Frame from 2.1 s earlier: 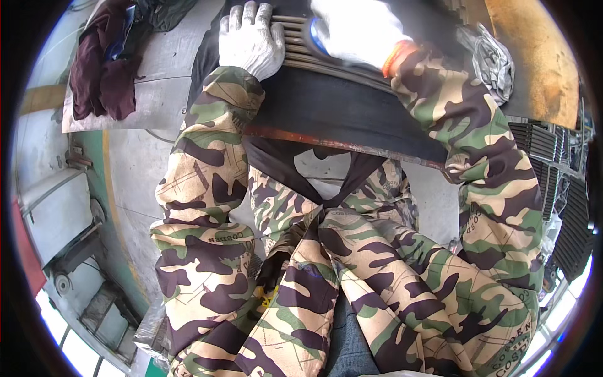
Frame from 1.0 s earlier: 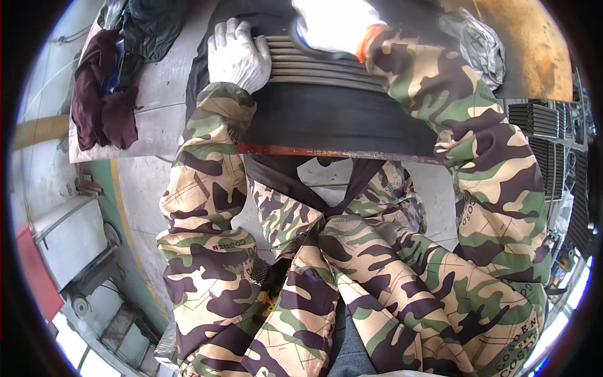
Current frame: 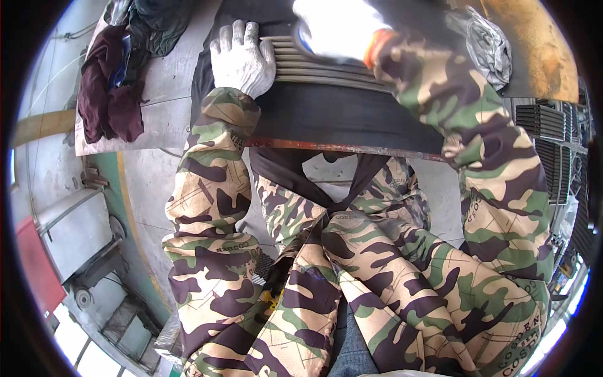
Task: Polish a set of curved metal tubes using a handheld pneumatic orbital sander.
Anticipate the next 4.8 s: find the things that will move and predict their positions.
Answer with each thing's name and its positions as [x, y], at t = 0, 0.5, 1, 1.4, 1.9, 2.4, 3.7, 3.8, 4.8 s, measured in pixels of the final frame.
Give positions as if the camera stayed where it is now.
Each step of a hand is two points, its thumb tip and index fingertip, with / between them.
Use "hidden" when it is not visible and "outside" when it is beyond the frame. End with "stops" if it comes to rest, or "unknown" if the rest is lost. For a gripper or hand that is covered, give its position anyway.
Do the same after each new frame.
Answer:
blue pneumatic orbital sander: [309, 38] [339, 42] [380, 70] [379, 58] [367, 68] [310, 61] [392, 34] [406, 34] hidden
bunch of metal tubes: [301, 60] [310, 55] [316, 56] [312, 59] [306, 63] [289, 67] [313, 69] [314, 67] [305, 74]
left hand: [264, 40]/[254, 24] [262, 35]/[251, 20] [259, 33]/[250, 20] [257, 36]/[247, 23] [260, 44]/[246, 27] [256, 49]/[244, 35] [253, 62]/[239, 41] [253, 63]/[238, 42] [249, 79]/[232, 53]
right hand: [309, 20]/[311, 13] [338, 24]/[345, 17] [383, 59]/[381, 45] [382, 47]/[380, 35] [370, 57]/[368, 43] [309, 48]/[311, 35] [386, 25]/[387, 20] [402, 23]/[403, 19] [458, 73]/[467, 70]

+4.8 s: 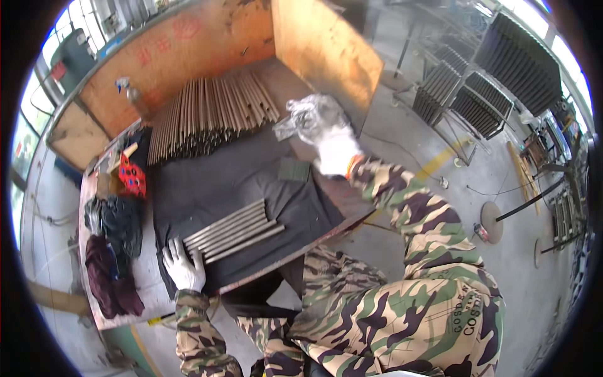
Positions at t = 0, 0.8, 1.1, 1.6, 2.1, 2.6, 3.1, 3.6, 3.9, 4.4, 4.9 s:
bunch of metal tubes: [227, 234] [216, 231] [212, 239] [225, 242] [233, 251] [206, 163] [277, 144] [250, 219] [227, 232] stops
left hand: [194, 253]/[176, 239] [198, 259]/[182, 228] [197, 262]/[177, 233] [214, 263]/[199, 250] [214, 271]/[207, 262] [191, 247]/[156, 232] [228, 278]/[198, 262] [226, 276]/[214, 268] [189, 268]/[183, 260] [190, 263]/[182, 252] unknown
right hand: [319, 159]/[326, 149] [244, 238]/[237, 211] [231, 239]/[225, 226] [254, 239]/[252, 228] [252, 238]/[247, 232] [242, 210]/[241, 198] [260, 199]/[260, 188] [218, 253]/[217, 246] [198, 243]/[191, 251] [258, 214]/[247, 189] [261, 219]/[252, 186]

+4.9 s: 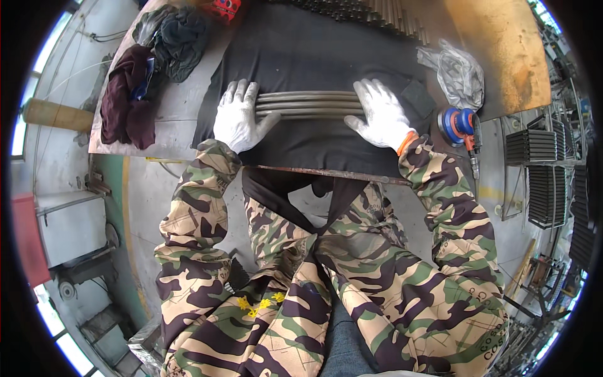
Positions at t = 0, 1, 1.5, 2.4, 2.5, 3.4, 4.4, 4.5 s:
blue pneumatic orbital sander: [457, 126] [457, 126] [457, 126] hidden hidden [427, 119] [359, 92] [353, 103]
bunch of metal tubes: [305, 105] [320, 97] [313, 98] [296, 99] [295, 100] [301, 104] [309, 96] [305, 98]
right hand: [348, 118]/[360, 82] [365, 101]/[369, 69] [362, 105]/[365, 77] [416, 87]/[424, 66] [418, 101]/[428, 80] [437, 108]/[442, 93] [364, 76]/[370, 66] [358, 88]/[364, 75]

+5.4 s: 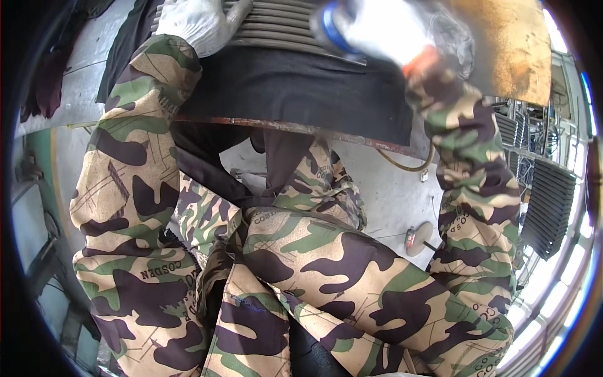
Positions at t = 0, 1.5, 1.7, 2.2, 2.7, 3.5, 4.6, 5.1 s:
blue pneumatic orbital sander: [336, 27] [346, 39] [351, 29] [355, 23] [337, 28] [307, 13] [333, 15] [321, 22]
bunch of metal tubes: [266, 24] [266, 26] [266, 22] [264, 20] [261, 19] [260, 18] [263, 14] [262, 11]
left hand: [241, 2]/outside [231, 10]/outside [234, 5]/outside [235, 3]/outside outside outside outside outside
right hand: [342, 5]/outside [347, 20]/[357, 12] [352, 11]/[359, 4] [353, 6]/outside [338, 14]/[346, 4] outside outside [326, 8]/[339, 0]

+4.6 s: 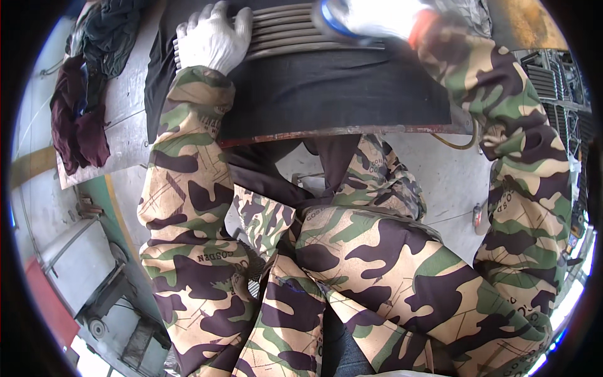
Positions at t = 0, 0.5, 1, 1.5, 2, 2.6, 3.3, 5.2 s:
blue pneumatic orbital sander: [337, 18] [328, 29] [338, 21] [352, 17] [342, 24] [306, 19] [314, 5] [366, 21]
bunch of metal tubes: [278, 30] [276, 28] [277, 27] [282, 27] [280, 26] [275, 21] [283, 20] [285, 12]
left hand: [244, 13]/[225, 2] [250, 10]/outside [249, 4]/outside [243, 9]/outside [251, 15]/outside outside outside outside
right hand: outside [328, 13]/[337, 1] [334, 4]/outside outside [344, 10]/outside [305, 5]/outside outside outside

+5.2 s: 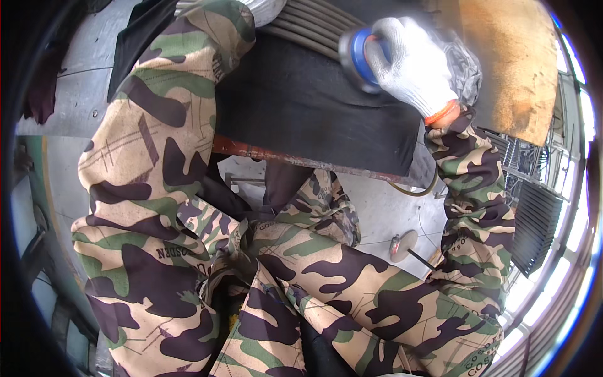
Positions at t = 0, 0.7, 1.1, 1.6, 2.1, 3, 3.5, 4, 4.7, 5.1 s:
blue pneumatic orbital sander: [365, 57] [345, 37] [327, 25] [324, 25] [337, 37] [354, 35] [374, 49] [359, 51] [359, 40] [360, 38]
left hand: outside outside outside outside outside outside outside outside outside [271, 5]/outside
right hand: [380, 36]/[387, 25] [357, 19]/[367, 8] [338, 5]/outside outside [348, 12]/[361, 4] [366, 8]/[376, 2] [386, 34]/[396, 27] [370, 34]/[380, 24] [364, 23]/[370, 12] [361, 25]/[369, 14]

